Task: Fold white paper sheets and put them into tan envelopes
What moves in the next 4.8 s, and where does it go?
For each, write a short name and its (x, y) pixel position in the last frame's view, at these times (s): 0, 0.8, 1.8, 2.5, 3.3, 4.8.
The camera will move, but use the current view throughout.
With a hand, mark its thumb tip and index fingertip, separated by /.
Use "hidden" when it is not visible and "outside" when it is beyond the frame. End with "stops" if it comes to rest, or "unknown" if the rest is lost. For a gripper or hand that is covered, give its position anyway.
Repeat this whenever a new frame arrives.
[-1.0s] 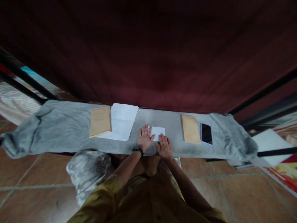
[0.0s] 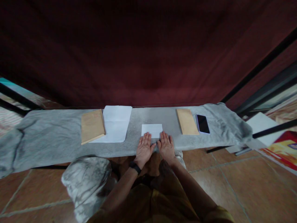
left hand: (154, 144)/(151, 135) (154, 147)/(151, 136) (153, 133)/(153, 126) (147, 128)/(148, 125) (142, 142)/(146, 140) (145, 136)/(142, 128)
right hand: (159, 142)/(161, 134) (157, 145)/(157, 136) (157, 144)/(158, 135) (157, 144)/(158, 135) (161, 143)/(161, 135) (154, 135)/(155, 128)

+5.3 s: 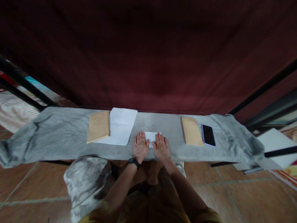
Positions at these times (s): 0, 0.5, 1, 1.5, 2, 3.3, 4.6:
folded white paper sheet: (151, 138) (151, 139) (150, 139) (148, 138) (150, 139) (155, 139) (157, 137)
left hand: (148, 141)/(143, 133) (148, 142)/(141, 134) (145, 143)/(140, 135) (159, 146)/(158, 139) (145, 143)/(142, 136) (142, 144)/(144, 147) (158, 144)/(156, 137)
right hand: (154, 144)/(157, 135) (159, 146)/(161, 138) (156, 152)/(157, 142) (158, 152)/(159, 144) (157, 152)/(159, 143) (165, 145)/(163, 148) (160, 149)/(157, 142)

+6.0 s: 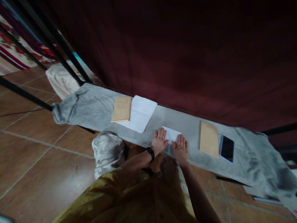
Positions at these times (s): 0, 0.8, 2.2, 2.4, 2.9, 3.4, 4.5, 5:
tan envelope: (122, 109) (121, 109) (150, 134) (153, 135) (162, 138) (165, 145) (163, 152) (163, 148)
left hand: (168, 140)/(166, 131) (121, 119)/(113, 115) (149, 137)/(147, 135) (150, 138)/(149, 135) (158, 153)/(158, 146) (161, 153)/(168, 138) (160, 162)/(170, 148) (158, 152)/(166, 141)
right hand: (174, 143)/(179, 136) (173, 144)/(179, 136) (167, 144)/(164, 141) (166, 144)/(163, 140) (177, 144)/(173, 142) (179, 149)/(175, 147) (178, 154)/(172, 151) (180, 145)/(172, 148)

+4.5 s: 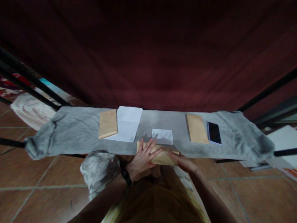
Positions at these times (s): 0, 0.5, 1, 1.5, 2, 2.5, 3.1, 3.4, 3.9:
folded white paper sheet: (162, 136) (162, 136) (162, 135) (162, 135) (168, 135) (168, 140) (166, 137) (168, 136) (170, 137)
tan envelope: (157, 155) (156, 151) (144, 148) (142, 148) (142, 147) (147, 147) (152, 145) (153, 145) (155, 144)
left hand: (156, 166)/(162, 149) (153, 157)/(157, 144) (140, 153)/(141, 140) (140, 155)/(140, 140) (141, 156)/(140, 140) (145, 156)/(144, 139) (150, 154)/(150, 137) (151, 153)/(151, 137) (153, 151)/(153, 136)
right hand: (170, 153)/(165, 152) (170, 144)/(164, 148) (169, 135)/(173, 134) (169, 133)/(172, 135) (178, 136)/(181, 139) (174, 139)/(174, 141) (167, 144)/(163, 143) (169, 143)/(167, 141) (169, 142)/(169, 144)

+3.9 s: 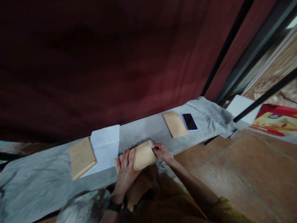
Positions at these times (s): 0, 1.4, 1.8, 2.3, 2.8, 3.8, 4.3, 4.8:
tan envelope: (138, 158) (146, 141) (144, 139) stops
left hand: (139, 166)/(133, 151) (149, 155)/(141, 148) (144, 154)/(139, 146) (146, 141)/(144, 134) (147, 138)/(146, 132) (153, 152)/(153, 143) (151, 158)/(153, 149) (151, 158)/(154, 150)
right hand: (152, 150)/(152, 151) (155, 148)/(156, 148) (152, 149)/(153, 151) (152, 149)/(154, 153) (154, 145)/(152, 140) (156, 143)/(151, 140) (145, 132)/(143, 126) (154, 147)/(150, 140)

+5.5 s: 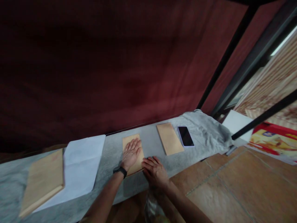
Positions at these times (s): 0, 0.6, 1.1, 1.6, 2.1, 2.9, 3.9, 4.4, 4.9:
tan envelope: (133, 154) (132, 155) (132, 156) (132, 155) (132, 155) (132, 155) (132, 148) (132, 156) (133, 156)
left hand: (139, 149)/(141, 141) (131, 176)/(134, 166) (127, 178)/(132, 168) (143, 177)/(144, 166) (143, 162)/(142, 152) (138, 165)/(137, 155) (135, 169)/(132, 161) (129, 175)/(129, 165) (139, 160)/(138, 151)
right hand: (145, 171)/(141, 166) (146, 169)/(141, 165) (143, 184)/(140, 172) (148, 183)/(142, 172) (146, 181)/(142, 172) (146, 180)/(141, 171) (141, 167)/(138, 174) (146, 174)/(142, 174) (142, 180)/(140, 169)

